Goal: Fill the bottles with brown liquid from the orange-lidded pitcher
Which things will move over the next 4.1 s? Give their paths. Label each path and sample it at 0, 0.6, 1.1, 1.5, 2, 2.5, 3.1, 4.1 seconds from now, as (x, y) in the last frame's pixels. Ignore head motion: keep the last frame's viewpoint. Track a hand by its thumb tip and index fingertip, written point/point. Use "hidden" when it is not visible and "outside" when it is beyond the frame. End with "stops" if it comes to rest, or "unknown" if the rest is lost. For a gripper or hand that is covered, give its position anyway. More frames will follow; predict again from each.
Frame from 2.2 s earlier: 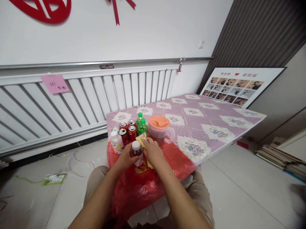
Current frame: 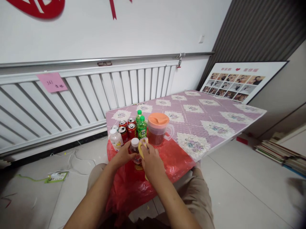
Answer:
white-capped bottle with pink patterned label: (136, 151) (136, 151) (137, 153) (137, 152) (137, 151) (136, 153) (130, 155) (124, 162)
folded yellow cloth: (143, 155) (153, 165) (146, 149) (146, 168) (144, 187) (158, 167) (143, 168) (131, 156)
left hand: (137, 155)/(137, 141) (137, 151)/(131, 137) (136, 154)/(137, 141) (136, 154)/(137, 141) (137, 153)/(137, 142) (139, 153)/(135, 143) (132, 158)/(129, 147) (133, 165)/(127, 152)
right hand: (143, 156)/(140, 144) (152, 161)/(149, 149) (145, 145)/(139, 138) (146, 158)/(144, 146) (143, 178)/(137, 163) (156, 159)/(154, 147) (143, 161)/(140, 151) (137, 163)/(132, 150)

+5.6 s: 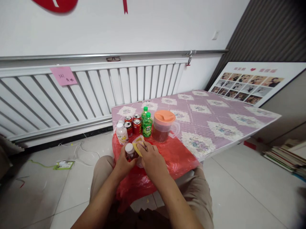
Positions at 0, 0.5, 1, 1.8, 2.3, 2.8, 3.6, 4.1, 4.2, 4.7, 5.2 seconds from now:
folded yellow cloth: (139, 148) (148, 168) (134, 149) (136, 149) (138, 148) (137, 149) (150, 169) (152, 166) (145, 162) (149, 159) (144, 156)
right hand: (144, 155)/(138, 144) (149, 157)/(144, 151) (138, 157)/(134, 146) (138, 156)/(135, 146) (142, 156)/(138, 145) (141, 157)/(136, 147) (151, 163)/(145, 150) (151, 160)/(147, 146) (149, 160)/(143, 147) (152, 160)/(148, 146) (148, 163)/(143, 149)

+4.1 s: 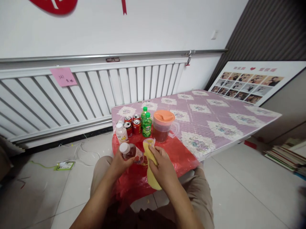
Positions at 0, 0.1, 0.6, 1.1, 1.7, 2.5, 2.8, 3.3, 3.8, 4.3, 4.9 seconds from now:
white-capped bottle with pink patterned label: (132, 153) (132, 153) (138, 156) (136, 158) (133, 158) (130, 158) (130, 158) (129, 160) (133, 161) (130, 153) (134, 153)
folded yellow cloth: (151, 165) (144, 162) (149, 159) (144, 156) (142, 154) (141, 153) (138, 157) (135, 150) (152, 167) (149, 175) (154, 176)
right hand: (150, 160)/(146, 146) (148, 160)/(143, 146) (151, 160)/(147, 146) (147, 162)/(142, 149) (146, 160)/(140, 149) (144, 160)/(139, 150) (143, 163)/(138, 151) (142, 158)/(134, 149) (150, 159)/(140, 150) (147, 159)/(145, 151) (151, 163)/(150, 152)

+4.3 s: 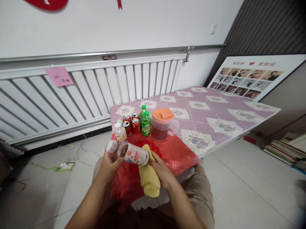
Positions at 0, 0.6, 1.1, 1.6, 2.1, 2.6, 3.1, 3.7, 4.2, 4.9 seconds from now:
white-capped bottle with pink patterned label: (130, 153) (134, 153) (131, 148) (140, 152) stops
folded yellow cloth: (149, 174) (154, 175) (162, 178) (150, 159) (151, 156) (152, 155) (152, 153) (155, 168) (151, 175) (165, 172)
left hand: (124, 155)/(118, 142) (126, 151)/(121, 140) (131, 149)/(121, 138) (143, 155)/(140, 142) (140, 155)/(142, 140) (141, 153)/(143, 142) (144, 154)/(139, 139) (141, 156)/(143, 141) (140, 154)/(141, 141) (139, 154)/(140, 135)
right hand: (147, 159)/(145, 150) (151, 162)/(150, 151) (160, 163)/(156, 155) (151, 155)/(146, 142) (151, 151)/(148, 139) (153, 149)/(148, 140) (153, 150)/(147, 140) (152, 153)/(147, 147) (150, 158)/(149, 148) (163, 159)/(162, 147)

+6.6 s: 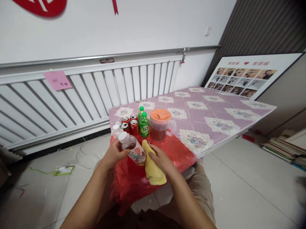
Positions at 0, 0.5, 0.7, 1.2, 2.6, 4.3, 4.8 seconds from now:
white-capped bottle with pink patterned label: (133, 149) (135, 149) (137, 148) (137, 146) (136, 154) (187, 125) (174, 117)
folded yellow cloth: (153, 165) (149, 177) (148, 178) (152, 171) (170, 162) (166, 162) (166, 162)
left hand: (131, 149)/(130, 137) (131, 150)/(130, 134) (132, 147)/(131, 132) (137, 146)/(130, 135) (137, 156)/(130, 142) (141, 152)/(137, 149) unknown
right hand: (149, 153)/(145, 145) (146, 157)/(143, 152) (146, 158)/(143, 151) (152, 156)/(150, 149) (171, 149)/(170, 143) (182, 129)/(186, 127) (172, 123)/(174, 119)

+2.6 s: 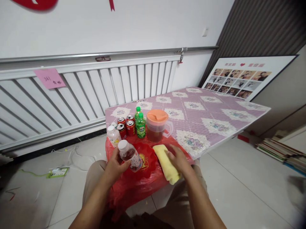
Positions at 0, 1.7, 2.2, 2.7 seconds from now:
white-capped bottle with pink patterned label: (131, 156) (184, 125) (171, 118) (170, 118)
left hand: (131, 159)/(125, 144) (136, 154)/(132, 151) unknown
right hand: (167, 151)/(166, 144) (179, 130)/(183, 128) (169, 123)/(172, 119) (168, 124)/(172, 118)

